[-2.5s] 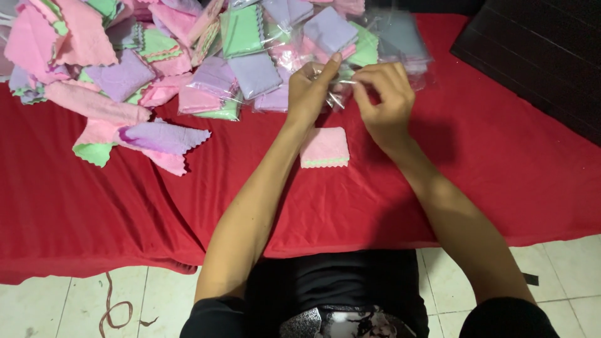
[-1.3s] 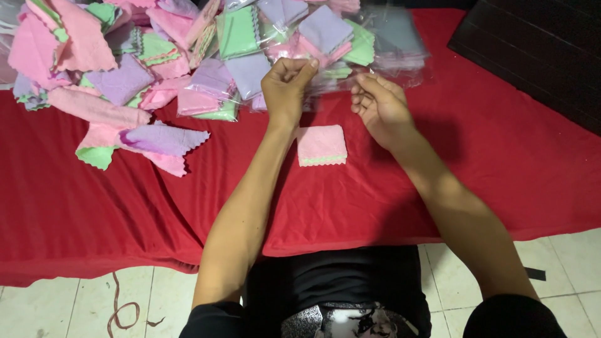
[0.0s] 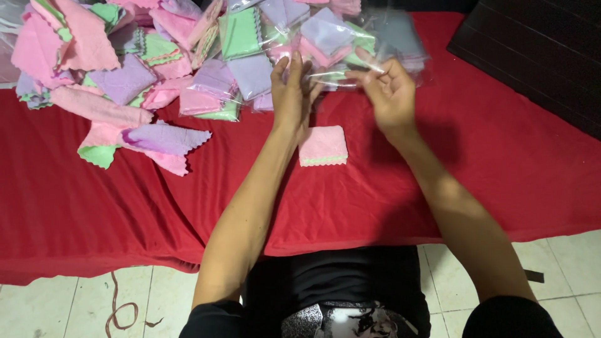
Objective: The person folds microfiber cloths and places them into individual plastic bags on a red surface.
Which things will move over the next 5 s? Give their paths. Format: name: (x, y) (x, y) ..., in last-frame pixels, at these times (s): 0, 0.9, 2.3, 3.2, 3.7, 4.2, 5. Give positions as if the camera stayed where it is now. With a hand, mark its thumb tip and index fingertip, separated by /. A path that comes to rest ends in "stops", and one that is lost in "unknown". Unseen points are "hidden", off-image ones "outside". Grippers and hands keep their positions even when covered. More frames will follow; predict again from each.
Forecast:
light pink and green cloth: (323, 146) (323, 146) (338, 99) (339, 108) (344, 103) (345, 96) (342, 76)
clear plastic bag: (335, 71) (308, 81) (325, 77) (337, 85) (339, 87) (340, 85) (341, 78)
left hand: (294, 56)/(290, 57) (283, 52)/(285, 41) (309, 53)/(323, 39) (342, 79)/(365, 71) (341, 96)/(352, 55) (339, 93)/(347, 51) (347, 98)/(337, 50)
right hand: (364, 76)/(370, 83) (321, 122)/(311, 95) (350, 88)/(360, 76) (343, 97)/(345, 73) (350, 87)/(365, 78) (358, 84)/(373, 74) (354, 86)/(362, 84)

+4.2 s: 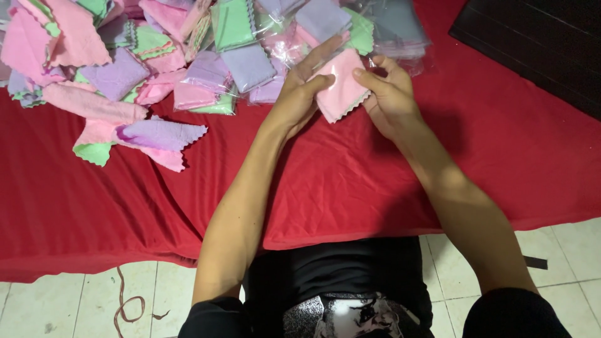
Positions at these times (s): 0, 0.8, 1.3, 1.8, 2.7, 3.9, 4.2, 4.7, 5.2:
light pink and green cloth: (341, 85) (338, 64) (318, 80) (301, 79) (305, 70) (312, 73) (319, 61) (333, 90) (325, 87)
clear plastic bag: (336, 73) (338, 66) (316, 78) (303, 77) (305, 70) (315, 75) (325, 58) (334, 76) (325, 80)
left hand: (335, 82)/(343, 37) (344, 87)/(333, 37) (271, 58)/(314, 43) (275, 46)/(324, 34) (273, 41)/(309, 20) (297, 41)/(296, 60) (307, 51)/(297, 60) (324, 61)/(315, 79) (307, 64)/(304, 79)
right hand: (356, 72)/(371, 61) (351, 74)/(359, 72) (333, 89)/(344, 83) (315, 115)/(307, 73) (303, 125)/(301, 78) (343, 82)/(336, 68) (390, 52)/(397, 35) (351, 68)/(342, 77) (347, 73)/(345, 66)

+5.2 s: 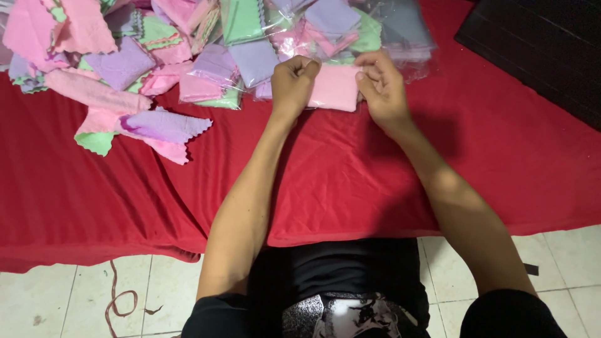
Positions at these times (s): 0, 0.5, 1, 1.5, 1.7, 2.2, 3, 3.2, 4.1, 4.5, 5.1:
light pink and green cloth: (334, 87) (329, 73) (311, 16) stops
clear plastic bag: (334, 81) (329, 72) (311, 18) stops
purple and pink cloth: (120, 65) (120, 65) (120, 65) (120, 65) (120, 65) (120, 65) (117, 51) (133, 75) (151, 77) (186, 62) (311, 100)
left hand: (316, 63)/(313, 78) (285, 42)/(300, 55) (274, 53)/(283, 52) (277, 57)/(283, 57) (279, 60)/(286, 59) (144, 59)/(140, 56) (82, 60)/(96, 67) (105, 95)/(106, 75) (135, 61)/(124, 56) (184, 30)/(172, 25) (327, 45)/(339, 17)
right hand: (357, 75)/(355, 67) (366, 65)/(352, 61) (337, 36)/(329, 17) (345, 42)/(342, 31) (351, 74)/(346, 72) (346, 103)/(340, 98) (347, 103)/(340, 98) (346, 103)/(339, 98) (345, 103)/(340, 98) (354, 87)/(346, 86) (333, 123)/(327, 114)

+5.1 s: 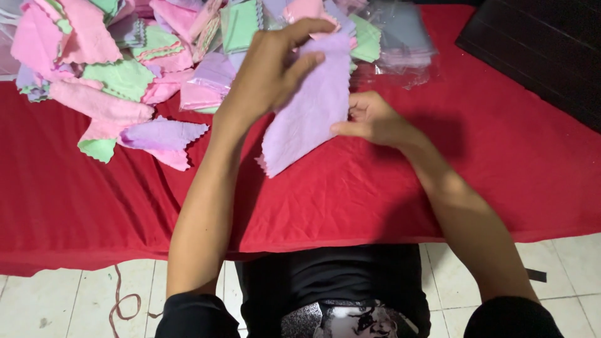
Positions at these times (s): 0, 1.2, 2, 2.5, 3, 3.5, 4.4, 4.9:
purple and pink cloth: (308, 108) (328, 156) (317, 146) (332, 134) (342, 137) (345, 139) (348, 145) (343, 143)
left hand: (323, 55)/(333, 28) (270, 121)/(274, 103) (261, 113)/(270, 114) (292, 111)/(288, 108) (322, 110)/(326, 104) (328, 112)/(332, 107) (330, 119)/(327, 109) (339, 101)/(333, 109)
right hand: (331, 130)/(325, 121) (373, 116)/(370, 116) (272, 188)/(255, 166) (288, 153)/(295, 158) (337, 165)/(331, 160) (347, 163)/(339, 158) (378, 156)/(395, 119) (363, 148)/(370, 108)

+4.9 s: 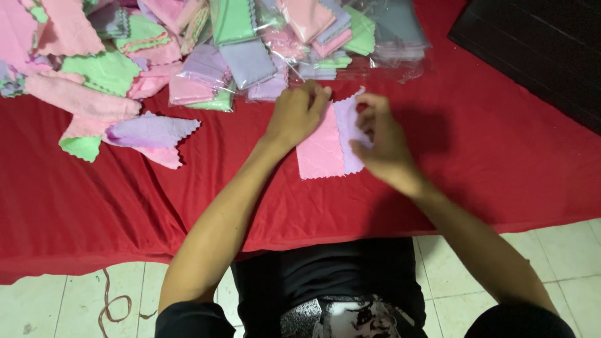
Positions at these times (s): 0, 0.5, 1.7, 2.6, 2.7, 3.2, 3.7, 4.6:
purple and pink cloth: (333, 138) (315, 135) (318, 140) (313, 129) (315, 126) (312, 119) (311, 133) (307, 141)
left hand: (329, 94)/(323, 102) (306, 104)/(305, 90) (328, 121)/(329, 115) (322, 106)/(327, 74) (315, 103)/(318, 69) (302, 115)/(294, 85) (296, 133)/(304, 123) (312, 139)/(309, 115)
right hand: (353, 143)/(361, 102) (321, 159)/(318, 155) (306, 203)/(287, 167) (328, 100)/(331, 95) (328, 101)/(339, 95) (320, 116)/(318, 101) (336, 122)/(325, 119) (322, 167)/(309, 131)

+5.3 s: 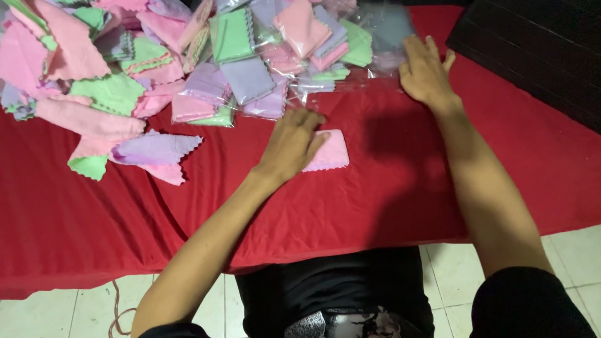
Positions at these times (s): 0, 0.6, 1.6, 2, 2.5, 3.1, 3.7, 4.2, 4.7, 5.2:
purple and pink cloth: (329, 151) (329, 151) (329, 151) (329, 151) (329, 151) (329, 151) (329, 129) (318, 95) (324, 93) (335, 86)
clear plastic bag: (393, 42) (436, 16) (334, 67) (328, 72) (328, 61) (300, 71) (276, 81) (290, 72) (312, 68) (324, 69)
left hand: (328, 134)/(323, 122) (361, 108)/(360, 87) (319, 48)/(302, 55) (305, 45)/(302, 53) (290, 42)/(283, 40) (274, 36)/(265, 20) (251, 39)/(222, 6) (291, 58)/(251, 4) (312, 62)/(314, 23) (329, 74)/(330, 32)
right hand: (407, 64)/(404, 40) (431, 57)/(442, 9) (353, 68)/(354, 72) (358, 65)/(352, 63) (346, 78)/(345, 83) (330, 102)/(323, 78) (334, 129)/(329, 105) (332, 87)/(338, 73) (333, 84)/(342, 71) (341, 75)/(354, 64)

